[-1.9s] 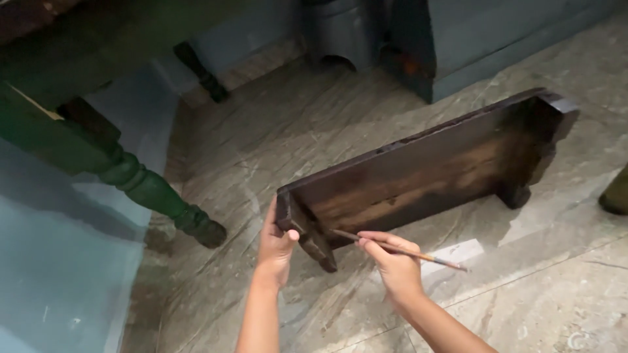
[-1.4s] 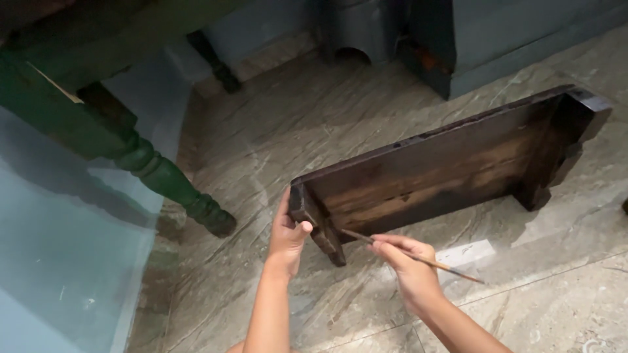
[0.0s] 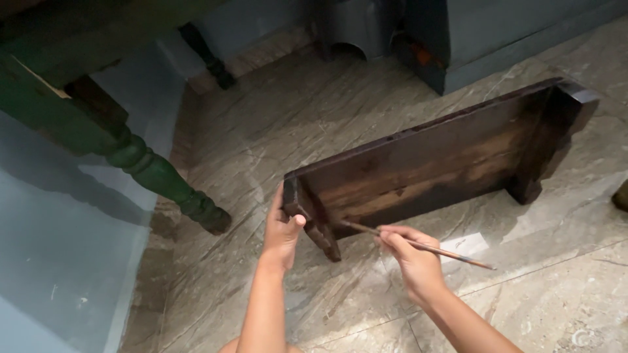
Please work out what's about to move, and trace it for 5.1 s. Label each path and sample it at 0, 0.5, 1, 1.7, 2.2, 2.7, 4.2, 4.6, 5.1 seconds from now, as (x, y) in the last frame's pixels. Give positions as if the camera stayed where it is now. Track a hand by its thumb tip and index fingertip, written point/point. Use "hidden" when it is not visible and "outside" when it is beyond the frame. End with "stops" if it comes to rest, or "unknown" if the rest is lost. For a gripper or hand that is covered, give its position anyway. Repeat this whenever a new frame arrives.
thin wooden paintbrush: (419, 245) (412, 246) (410, 247) (429, 259) (425, 254) (414, 260) (414, 249) (407, 254) (401, 259)
right hand: (388, 236)/(382, 231) (384, 236)/(379, 231) (379, 239)/(374, 234) (391, 245)/(385, 244) (391, 244)/(387, 244) (384, 250)/(379, 244) (385, 240)/(381, 234) (378, 247)/(373, 239) (377, 248)/(372, 242)

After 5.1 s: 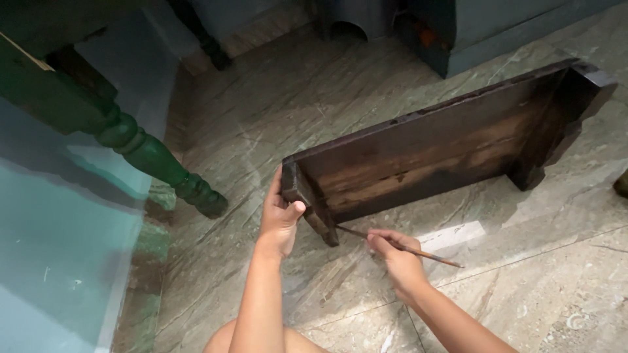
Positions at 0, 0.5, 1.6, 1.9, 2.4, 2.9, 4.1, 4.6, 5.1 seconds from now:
thin wooden paintbrush: (399, 247) (424, 247) (406, 240) (412, 230) (407, 240) (402, 240) (413, 239) (408, 234) (411, 232)
right hand: (375, 236)/(370, 230) (388, 236)/(383, 232) (377, 228)/(372, 226) (386, 222)/(380, 220) (378, 229)/(371, 225) (376, 232)/(371, 228) (387, 233)/(382, 230) (389, 229)/(382, 230) (383, 232)/(377, 232)

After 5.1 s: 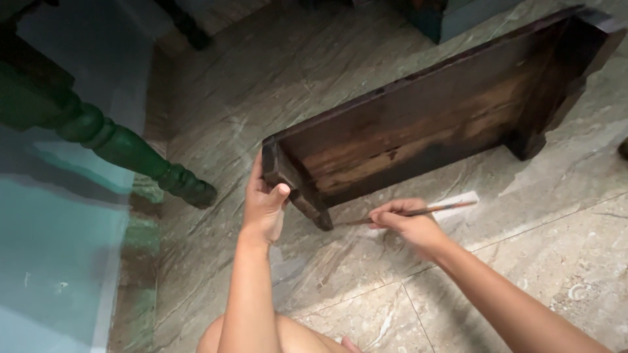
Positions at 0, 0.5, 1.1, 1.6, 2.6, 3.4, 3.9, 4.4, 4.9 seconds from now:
thin wooden paintbrush: (405, 214) (390, 187) (397, 185) (404, 205) (399, 209) (401, 224) (398, 221) (400, 218) (400, 214)
right hand: (376, 216)/(370, 215) (365, 195)/(362, 199) (379, 186)/(373, 188) (381, 201)/(374, 204) (374, 202)/(368, 204) (377, 215)/(370, 218) (375, 213)/(368, 215) (376, 211)/(370, 214) (378, 208)/(375, 211)

